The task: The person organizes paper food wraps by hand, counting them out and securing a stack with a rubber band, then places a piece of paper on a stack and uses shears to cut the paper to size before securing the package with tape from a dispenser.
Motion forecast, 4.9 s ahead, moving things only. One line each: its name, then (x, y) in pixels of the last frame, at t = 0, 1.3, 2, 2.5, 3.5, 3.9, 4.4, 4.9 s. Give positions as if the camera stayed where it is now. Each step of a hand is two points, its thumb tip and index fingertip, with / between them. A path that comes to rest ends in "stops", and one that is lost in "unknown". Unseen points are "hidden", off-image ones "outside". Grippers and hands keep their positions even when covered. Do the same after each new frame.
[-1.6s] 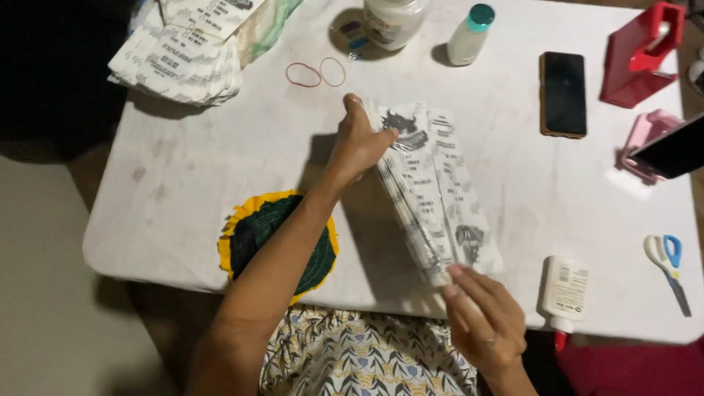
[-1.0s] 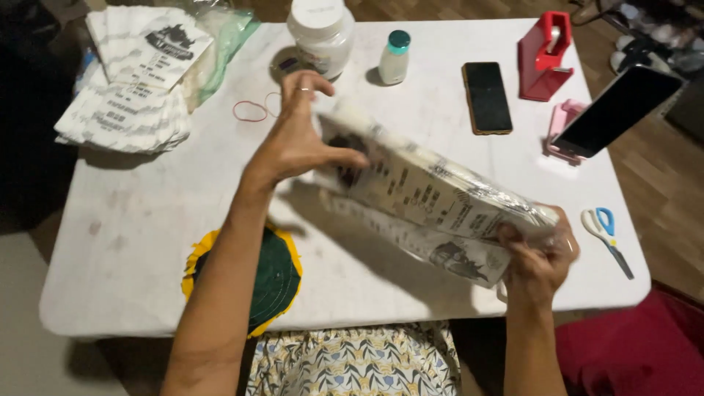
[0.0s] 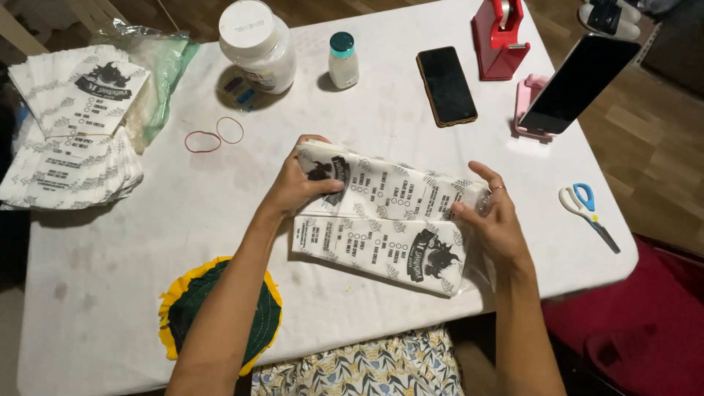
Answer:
stack of printed paper wraps in a clear plastic bag: (385, 218) (374, 245) (373, 248) (328, 220) (320, 240) (327, 247) (339, 255) (340, 252)
left hand: (344, 190)/(327, 145) (340, 222)/(324, 197) (338, 230)/(319, 207) (293, 216)/(280, 200) (260, 265)/(263, 215) (264, 273)/(278, 245) (277, 284)/(289, 262) (273, 279)/(282, 254)
right hand: (448, 213)/(466, 168) (348, 214)/(354, 213) (437, 192)/(440, 178) (410, 235)/(425, 209) (452, 166)/(467, 154) (440, 182)/(450, 188) (425, 242)/(438, 170) (420, 213)/(438, 191)

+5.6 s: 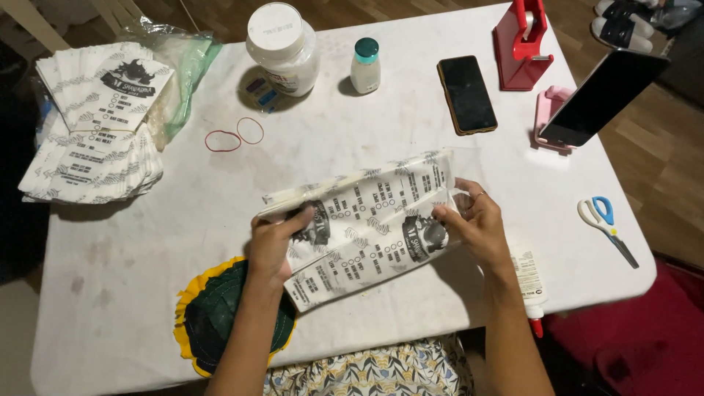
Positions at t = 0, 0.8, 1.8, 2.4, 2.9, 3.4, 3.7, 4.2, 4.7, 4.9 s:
stack of printed paper wraps in a clear plastic bag: (363, 228) (360, 222) (369, 225) (377, 217) (462, 199) (433, 201) (412, 213) (382, 233) (369, 209) (356, 204)
left hand: (311, 218)/(296, 207) (321, 198)/(311, 212) (341, 207)/(327, 213) (335, 205)/(339, 208) (394, 224)/(373, 135) (399, 198)/(381, 127) (396, 206)/(372, 122) (398, 198)/(375, 122) (377, 174)/(342, 105) (352, 160)/(318, 101)
right hand: (433, 212)/(445, 181) (384, 227)/(393, 196) (403, 233)/(400, 199) (352, 299)/(382, 248) (491, 211)/(518, 178) (484, 224)/(509, 136) (449, 236)/(469, 142) (407, 242)/(404, 143) (408, 192)/(443, 167) (407, 172)/(423, 150)

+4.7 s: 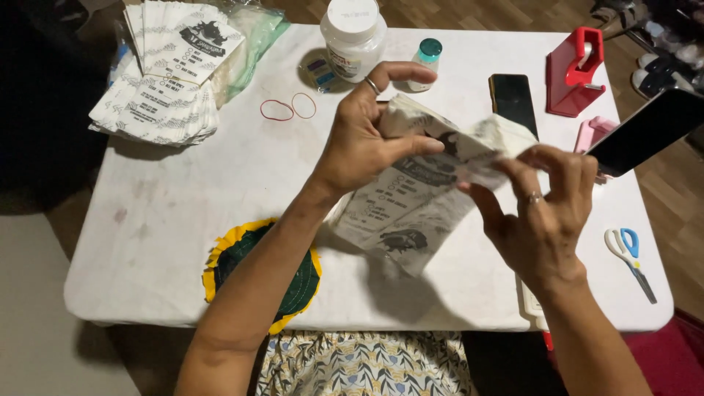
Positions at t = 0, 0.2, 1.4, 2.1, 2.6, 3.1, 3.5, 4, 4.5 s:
stack of printed paper wraps in a clear plastic bag: (427, 185) (413, 180) (410, 177) (432, 191) (437, 203) (444, 213) (433, 210) (428, 227) (435, 188)
left hand: (446, 151)/(432, 80) (423, 135)/(406, 75) (396, 142)/(381, 90) (398, 203)/(405, 165) (406, 208)/(420, 189) (417, 207)/(405, 186) (393, 191)/(365, 171) (385, 204)/(347, 177) (362, 148)/(336, 102)
right hand: (462, 178)/(503, 158) (463, 160)/(484, 141) (472, 169)/(473, 170) (504, 183)/(502, 188) (499, 236)/(490, 224) (505, 249)/(492, 211) (518, 236)/(524, 235) (536, 246)/(531, 225) (557, 204)/(541, 199)

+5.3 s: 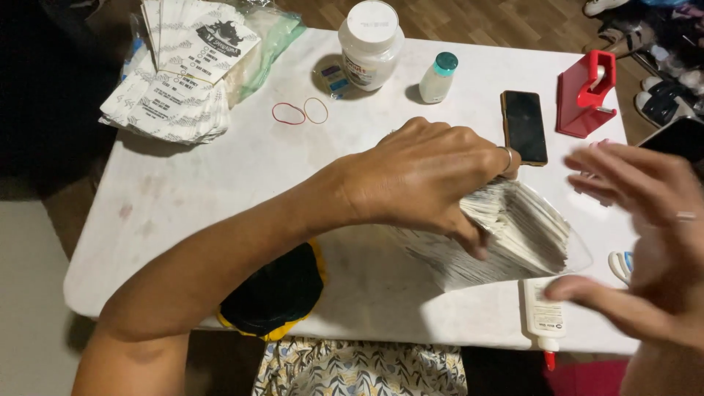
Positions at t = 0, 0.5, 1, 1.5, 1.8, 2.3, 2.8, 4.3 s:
stack of printed paper wraps in a clear plastic bag: (489, 225) (496, 213) (472, 136) (401, 222) (407, 225) (406, 215) (413, 196) (417, 231)
left hand: (485, 269)/(482, 187) (518, 220)/(525, 174) (474, 94)/(448, 68) (353, 195)/(323, 195) (379, 227)/(354, 232) (361, 254)/(346, 269) (410, 285)/(422, 271) (374, 193)/(343, 187)
right hand: (544, 300)/(599, 152) (528, 224)/(550, 173) (493, 229)/(578, 196) (462, 250)/(482, 218) (483, 205)/(490, 194) (468, 228)/(489, 212) (481, 236)/(494, 221) (482, 251)/(492, 255)

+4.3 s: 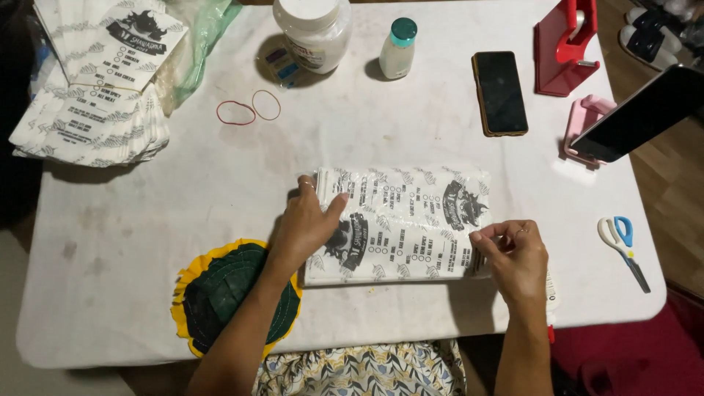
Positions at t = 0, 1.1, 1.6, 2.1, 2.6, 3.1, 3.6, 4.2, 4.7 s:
stack of printed paper wraps in a clear plastic bag: (398, 225) (401, 239) (400, 242) (408, 236) (421, 245) (423, 250) (432, 247) (427, 257) (418, 259)
left hand: (344, 194)/(312, 188) (345, 213)/(316, 197) (345, 218)/(321, 198) (364, 203)/(337, 181) (383, 212)/(360, 181) (376, 221)/(361, 184) (381, 221)/(361, 188) (390, 223)/(361, 208) (371, 235)/(362, 214)
right hand: (470, 236)/(482, 237) (474, 246)/(505, 197) (480, 199)/(469, 174) (462, 235)/(448, 164) (464, 266)/(453, 180) (482, 248)/(476, 212) (417, 308)/(438, 252) (491, 287)/(549, 264) (502, 274)/(520, 252)

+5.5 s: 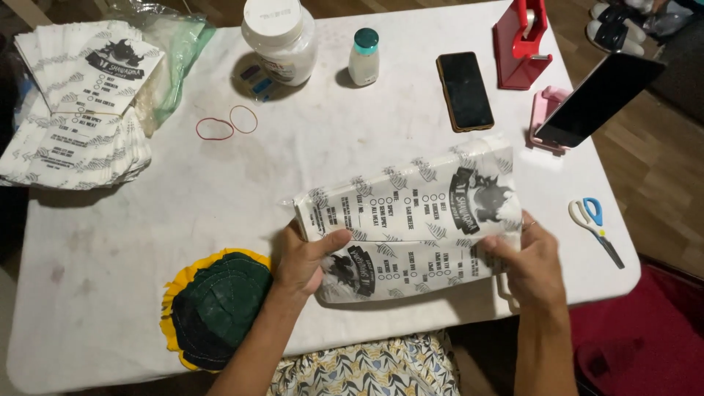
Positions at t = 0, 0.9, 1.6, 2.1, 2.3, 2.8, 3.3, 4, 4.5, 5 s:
stack of printed paper wraps in a clear plastic bag: (409, 222) (423, 219) (379, 236) (375, 231) (373, 226) (373, 225) (379, 237) (457, 183) (414, 187) (384, 180)
left hand: (351, 238)/(335, 214) (312, 233)/(309, 203) (389, 244)/(384, 190) (391, 246)/(377, 181) (390, 248)/(364, 167) (391, 248)/(346, 162) (431, 216)/(420, 155) (442, 190)/(447, 107) (388, 194)/(365, 119) (394, 160)/(363, 72)
right hand: (482, 248)/(498, 219) (519, 245)/(535, 229) (440, 227)/(461, 246) (404, 224)/(414, 177) (402, 227)/(422, 178) (411, 227)/(430, 178) (440, 262)/(466, 252) (507, 248)/(546, 166) (442, 241)/(484, 112) (372, 216)/(416, 71)

